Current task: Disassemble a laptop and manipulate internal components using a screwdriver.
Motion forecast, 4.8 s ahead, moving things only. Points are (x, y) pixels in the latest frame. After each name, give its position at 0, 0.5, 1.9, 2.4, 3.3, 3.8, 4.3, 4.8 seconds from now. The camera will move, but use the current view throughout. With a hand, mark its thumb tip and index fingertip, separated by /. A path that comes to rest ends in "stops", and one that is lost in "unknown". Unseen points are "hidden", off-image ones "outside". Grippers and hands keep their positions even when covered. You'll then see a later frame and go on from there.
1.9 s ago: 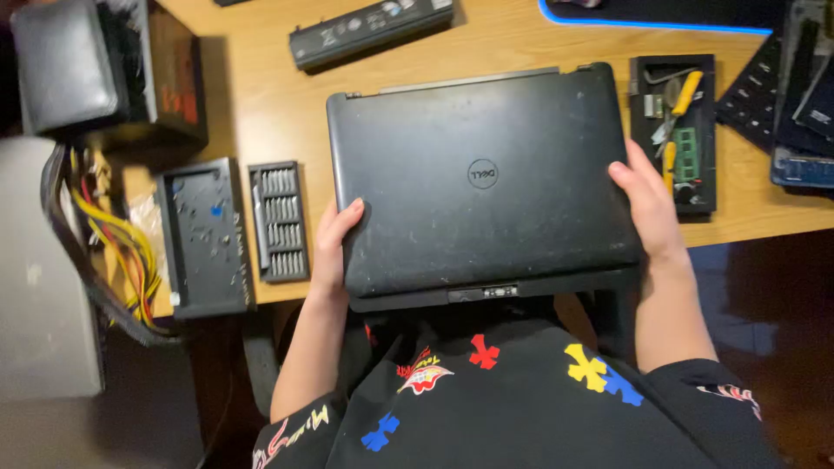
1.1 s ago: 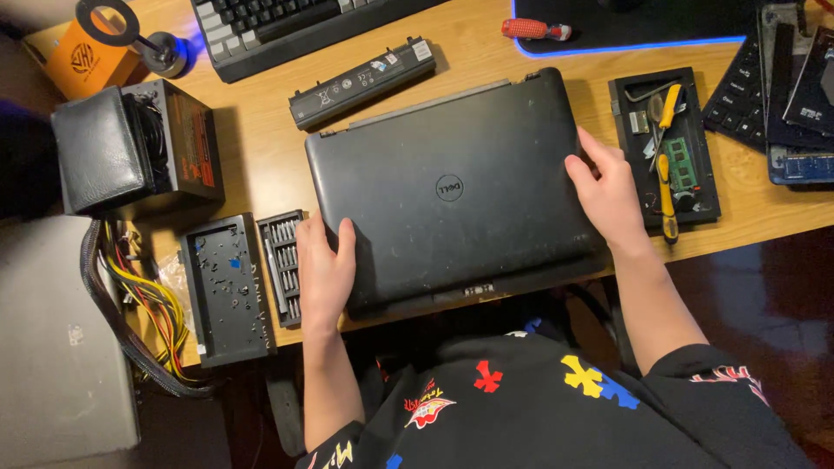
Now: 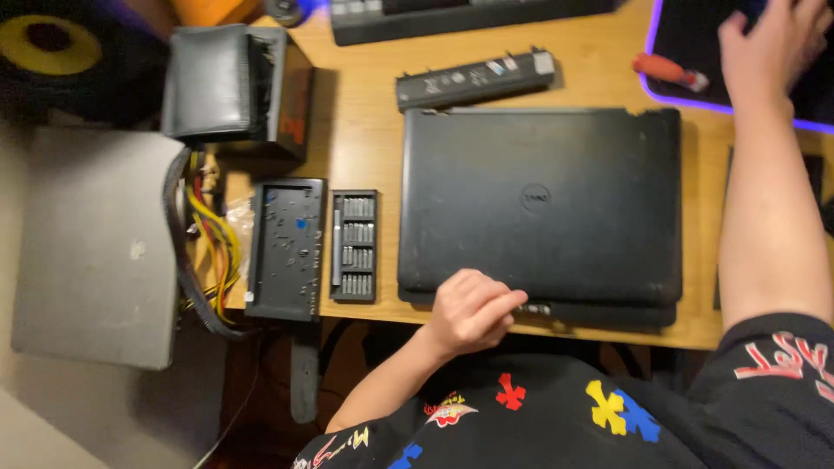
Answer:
black computer mouse: (756, 13) outside hidden hidden (766, 1) stops
left hand: (506, 302)/(518, 293) (525, 305)/(535, 288) (522, 294)/(541, 275) stops
right hand: (747, 30)/(769, 9) (747, 7)/(749, 11) unknown

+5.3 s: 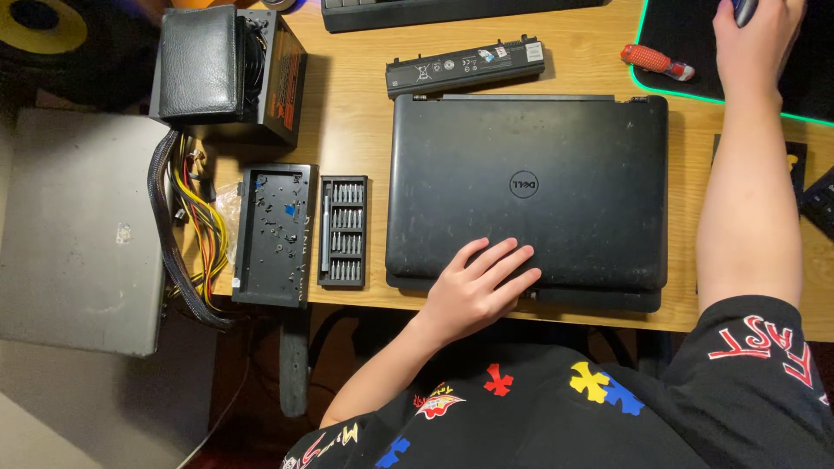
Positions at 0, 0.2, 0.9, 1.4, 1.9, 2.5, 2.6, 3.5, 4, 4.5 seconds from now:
left hand: (518, 288)/(534, 270) (518, 286)/(533, 269) (516, 288)/(534, 269) (516, 286)/(532, 269) (518, 286)/(534, 269) (516, 288)/(534, 270) (517, 287)/(534, 270) (523, 286)/(540, 260) (540, 290)/(543, 242) (539, 289)/(541, 242)

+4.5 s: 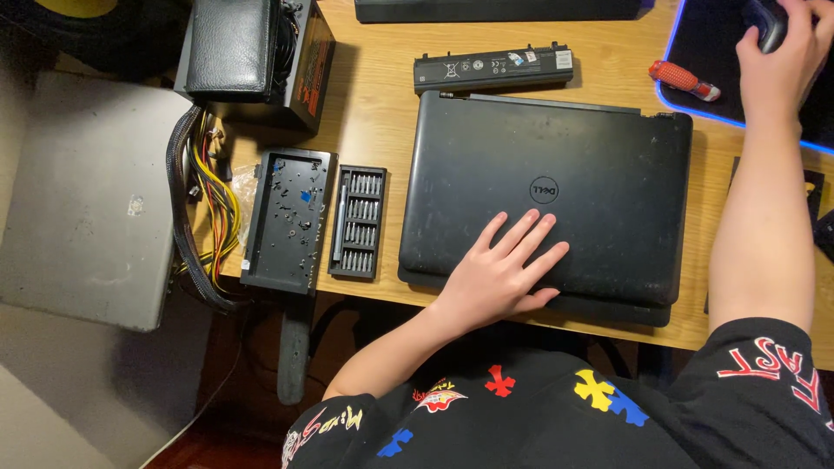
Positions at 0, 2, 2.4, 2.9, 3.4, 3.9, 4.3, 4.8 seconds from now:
black Dell laptop: (543, 203) (543, 203) (579, 208) (571, 213) (564, 209) (564, 220) (565, 216) (566, 213)
black computer mouse: (770, 21) (815, 86) stops
left hand: (554, 291)/(561, 244) (493, 300)/(510, 255) (483, 307)/(493, 253) (446, 263)/(423, 214) (469, 312)/(449, 235) (465, 296)/(450, 246) (462, 286)/(441, 247) (505, 333)/(518, 319)
right hand: (757, 49)/(780, 16) (751, 128)/(769, 91) (632, 320)/(652, 260) (625, 329)/(684, 260) (628, 333)/(693, 264) (637, 326)/(693, 284) (614, 320)/(652, 267) (620, 306)/(626, 268)

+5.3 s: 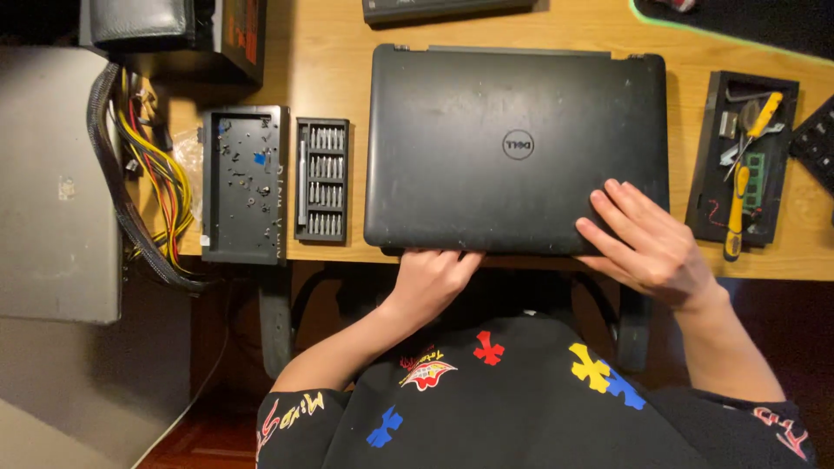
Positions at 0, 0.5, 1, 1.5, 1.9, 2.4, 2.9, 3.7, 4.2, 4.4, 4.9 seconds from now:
left hand: (465, 258)/(480, 242) (470, 254)/(476, 242) (464, 255)/(465, 253) (482, 254)/(473, 250) (482, 258)/(471, 254) (482, 259)/(466, 259) (485, 256)/(473, 248) (480, 257)/(468, 257) stops
right hand: (585, 253)/(587, 219) (588, 258)/(596, 221) outside outside outside outside outside outside outside outside outside

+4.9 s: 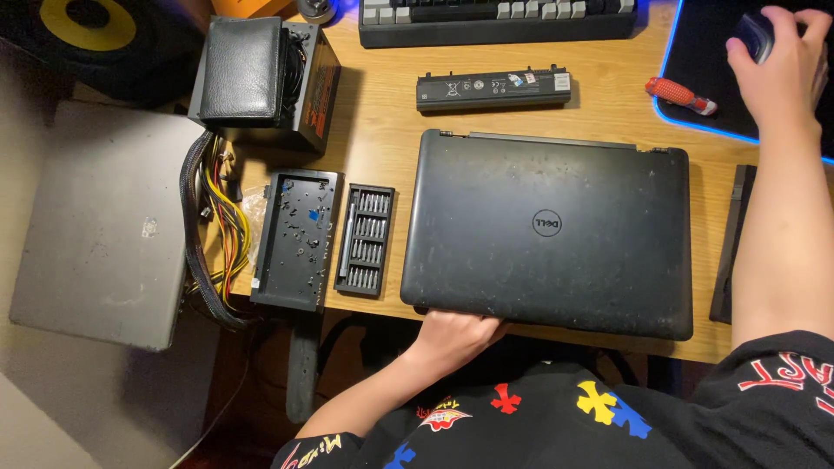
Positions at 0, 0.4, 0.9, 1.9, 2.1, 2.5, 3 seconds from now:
black computer mouse: (758, 35) (766, 44) (745, 79) stops
left hand: (501, 321)/(489, 318) (504, 322)/(491, 317) (501, 313)/(488, 309) (500, 317)/(488, 310) (500, 316)/(489, 311) (498, 314)/(491, 308) (495, 315)/(500, 294)
right hand: (742, 63)/(767, 32) (755, 60)/(796, 15) (562, 256)/(553, 209) (527, 315)/(533, 244) (528, 297)/(530, 240) (524, 320)/(517, 256) (546, 310)/(522, 275)

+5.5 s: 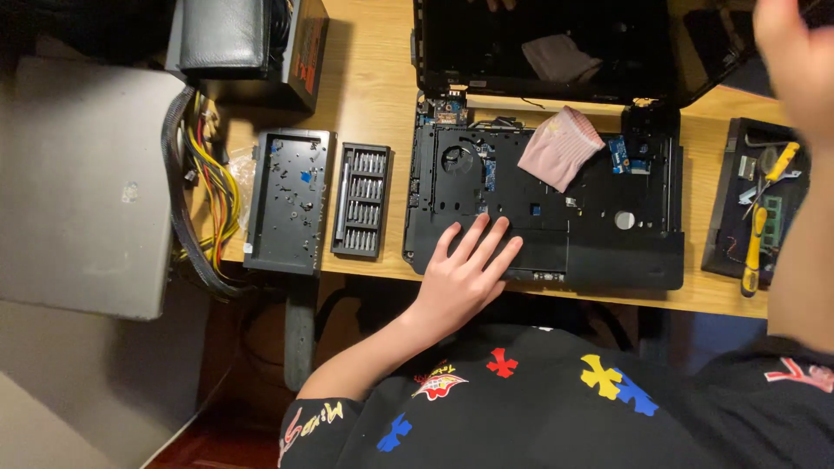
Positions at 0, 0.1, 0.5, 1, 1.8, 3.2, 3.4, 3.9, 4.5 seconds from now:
black Dell laptop: (547, 176) (550, 179) (552, 183) (554, 182) (539, 166) (531, 162) (533, 152) (546, 139) (532, 155)
pink cloth: (560, 147) (560, 147) (560, 147) (560, 147) (560, 147) (695, 148) (734, 182) outside hidden
left hand: (499, 282)/(516, 238) (510, 289)/(517, 238) (435, 218)/(416, 174) (430, 225)/(403, 201) (413, 229)/(403, 180) (421, 204)/(408, 158) (414, 192)/(393, 145) (446, 184)/(447, 145) (429, 197)/(428, 163)

